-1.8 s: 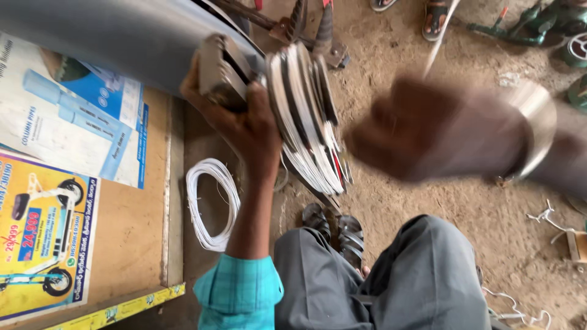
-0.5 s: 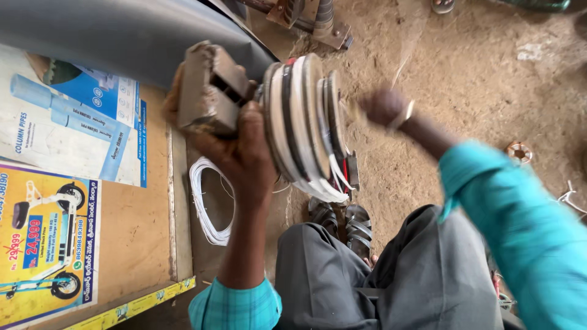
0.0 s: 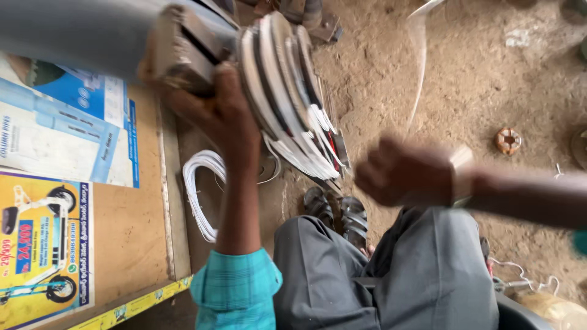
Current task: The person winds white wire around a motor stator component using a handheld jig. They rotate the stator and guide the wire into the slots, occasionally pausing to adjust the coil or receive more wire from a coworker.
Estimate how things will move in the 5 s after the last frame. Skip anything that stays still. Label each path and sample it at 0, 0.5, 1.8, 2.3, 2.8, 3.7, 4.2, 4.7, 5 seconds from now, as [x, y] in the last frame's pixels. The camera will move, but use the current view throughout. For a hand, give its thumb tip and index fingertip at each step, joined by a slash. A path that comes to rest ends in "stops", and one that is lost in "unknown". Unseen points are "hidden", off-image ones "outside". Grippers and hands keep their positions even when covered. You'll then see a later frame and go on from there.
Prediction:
metal winding jig with stepped discs: [266, 92] [264, 119] [266, 110] [276, 127] [269, 124] [265, 130] stops
loose strand of white wire: [420, 73] [389, 60] [380, 29] [411, 16] [408, 57] [440, 37] [455, 50] [438, 41] [427, 36]
left hand: [221, 75]/[142, 64] [222, 109]/[149, 96] [214, 86]/[146, 81] [222, 107]/[161, 90] [215, 107]/[168, 89] [209, 112]/[146, 89] [214, 110]/[150, 84] [212, 113]/[148, 87] [209, 114]/[146, 92]
right hand: [374, 185]/[376, 175] [347, 133]/[340, 133] [335, 132]/[331, 128] [337, 145]/[335, 137] [337, 149]/[336, 147] [333, 151]/[329, 143] [333, 153]/[331, 146] stops

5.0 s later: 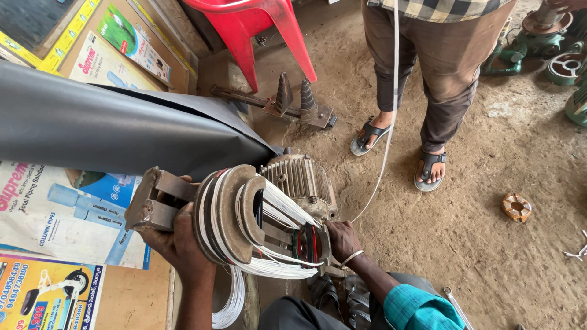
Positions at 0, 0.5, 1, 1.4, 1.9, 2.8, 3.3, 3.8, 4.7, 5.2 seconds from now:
metal winding jig with stepped discs: [237, 218] [238, 217] [236, 218] [235, 221] [234, 222] outside outside outside outside outside
loose strand of white wire: [393, 124] [394, 123] [403, 124] [429, 124] [403, 129] [391, 169] [407, 145] [405, 129] [361, 267] [333, 276]
small yellow cloth scrap: hidden hidden hidden hidden hidden hidden outside outside [345, 167] [401, 238]
left hand: [188, 210]/[144, 197] [188, 208]/[145, 195] [186, 210]/[145, 202] [182, 211]/[145, 206] [183, 213]/[141, 203] outside outside outside/[108, 320] outside/[289, 15] [269, 41]/[281, 62]
right hand: [323, 229]/[322, 225] [324, 230]/[322, 223] [323, 233]/[321, 226] [323, 234]/[322, 227] [320, 234]/[323, 231] [331, 287]/[328, 281] outside [357, 329]/[345, 314] [355, 144]/[346, 117] [409, 233]/[402, 223]

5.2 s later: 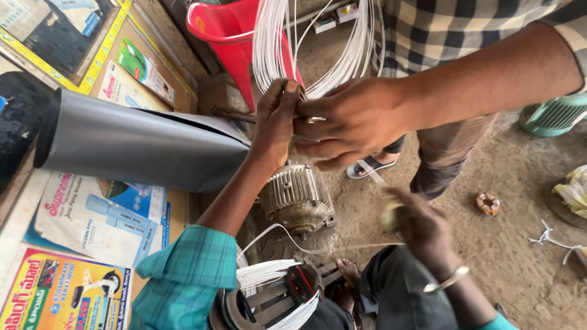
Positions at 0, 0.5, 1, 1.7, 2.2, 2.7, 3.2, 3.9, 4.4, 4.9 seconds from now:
large coil of white wire: [316, 41] [316, 62] [321, 65] [320, 60] [314, 57] [312, 67] [293, 65] [284, 36] [280, 13] [297, 27]
loose strand of white wire: [344, 248] [345, 255] [357, 233] [366, 237] [381, 209] [386, 212] [387, 223] [362, 234] [385, 212] hidden
small yellow cloth scrap: [392, 215] [394, 205] [439, 83] hidden hidden [411, 3] [424, 84] [434, 145] hidden hidden
left hand: [294, 80]/[301, 93] [296, 113]/[300, 117] [263, 108]/[283, 110] [292, 142]/[271, 104] [264, 53]/[255, 45] [303, 122]/[298, 119] [311, 146]/[305, 113] [212, 16]/[203, 14] outside outside
right hand: [397, 212]/[391, 203] [402, 197]/[397, 183] [397, 102]/[384, 116] [436, 65]/[400, 62] [382, 30]/[363, 30] [445, 45]/[429, 31] [345, 86]/[345, 76] [434, 155]/[437, 144] [563, 146]/[574, 137] unknown

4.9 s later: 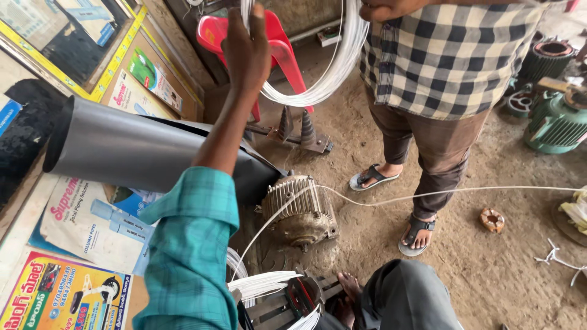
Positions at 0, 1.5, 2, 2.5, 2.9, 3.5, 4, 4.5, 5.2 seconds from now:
large coil of white wire: [305, 41] [230, 87] [273, 88] [297, 95] [312, 86] [319, 82] [336, 53] [300, 68] [330, 90]
loose strand of white wire: hidden [314, 230] [345, 230] [388, 229] [379, 240] [320, 256] [377, 233] [428, 247] [347, 223]
small yellow cloth scrap: hidden hidden hidden [382, 57] [392, 206] hidden hidden hidden [425, 113]
left hand: [254, 7]/[245, 13] [197, 123]/[172, 110] [178, 76]/[107, 32] [224, 48]/[229, 27] [246, 53]/[224, 22] [215, 36]/[231, 33] [257, 37]/[247, 21] [252, 74]/[245, 54] [262, 62]/[258, 92]

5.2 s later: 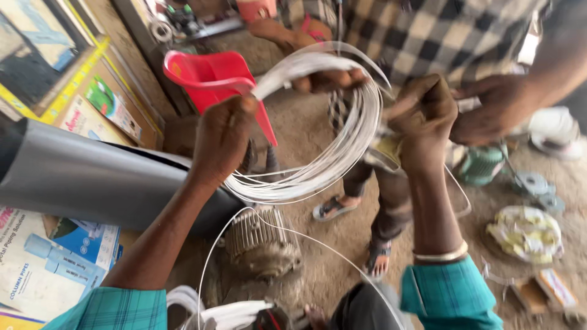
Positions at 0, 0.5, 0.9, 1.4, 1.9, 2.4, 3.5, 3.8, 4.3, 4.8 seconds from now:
large coil of white wire: [301, 128] [312, 73] [310, 96] [297, 69] [296, 51] [252, 20] stops
loose strand of white wire: [326, 248] [318, 262] [314, 283] [359, 231] [375, 234] [286, 230] [287, 174] [287, 179] [316, 256] [363, 188]
small yellow cloth scrap: [387, 151] [407, 130] [419, 117] [432, 103] hidden hidden hidden [334, 9] [302, 21] [401, 136]
left hand: [254, 102]/[245, 127] [245, 17]/outside [251, 21]/[246, 8] [216, 61]/outside [239, 113]/[198, 71] [294, 171]/[261, 141] [253, 283]/[257, 280] [261, 290]/[267, 275] [257, 279]/[253, 251] [280, 306]/[277, 294]
right hand: [416, 86]/[414, 101] [379, 22]/[391, 6] [375, 9]/outside [436, 63]/[420, 76] [460, 62]/[438, 52] [462, 81]/[441, 68] outside outside outside [367, 122]/[357, 121]

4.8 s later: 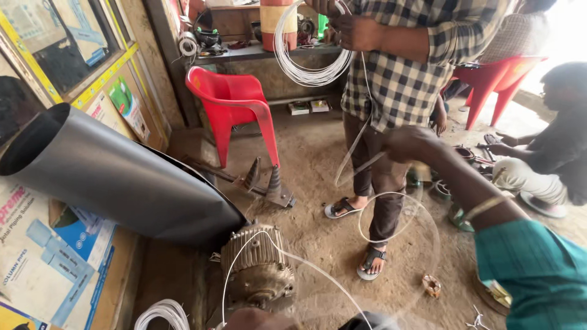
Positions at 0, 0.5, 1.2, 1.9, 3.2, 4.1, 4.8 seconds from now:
metal winding jig with stepped discs: outside outside outside outside [260, 272] [265, 249] [272, 239]
loose strand of white wire: [385, 215] [278, 198] [315, 206] [330, 241] [312, 258] [321, 264] [317, 235]
small yellow cloth scrap: [420, 171] [447, 181] outside [252, 292] [310, 280] [291, 310] [292, 304]
left hand: [297, 326]/[291, 314] [281, 323]/[270, 316] [277, 304]/[262, 277] outside [266, 267]/[242, 242] [255, 245]/[244, 230] [264, 237]/[251, 222]
right hand: [388, 154]/[378, 153] [453, 167]/[469, 115] outside/[342, 318] [253, 301]/[249, 295] [309, 284]/[302, 279] [280, 315]/[280, 312] [288, 306]/[287, 298]

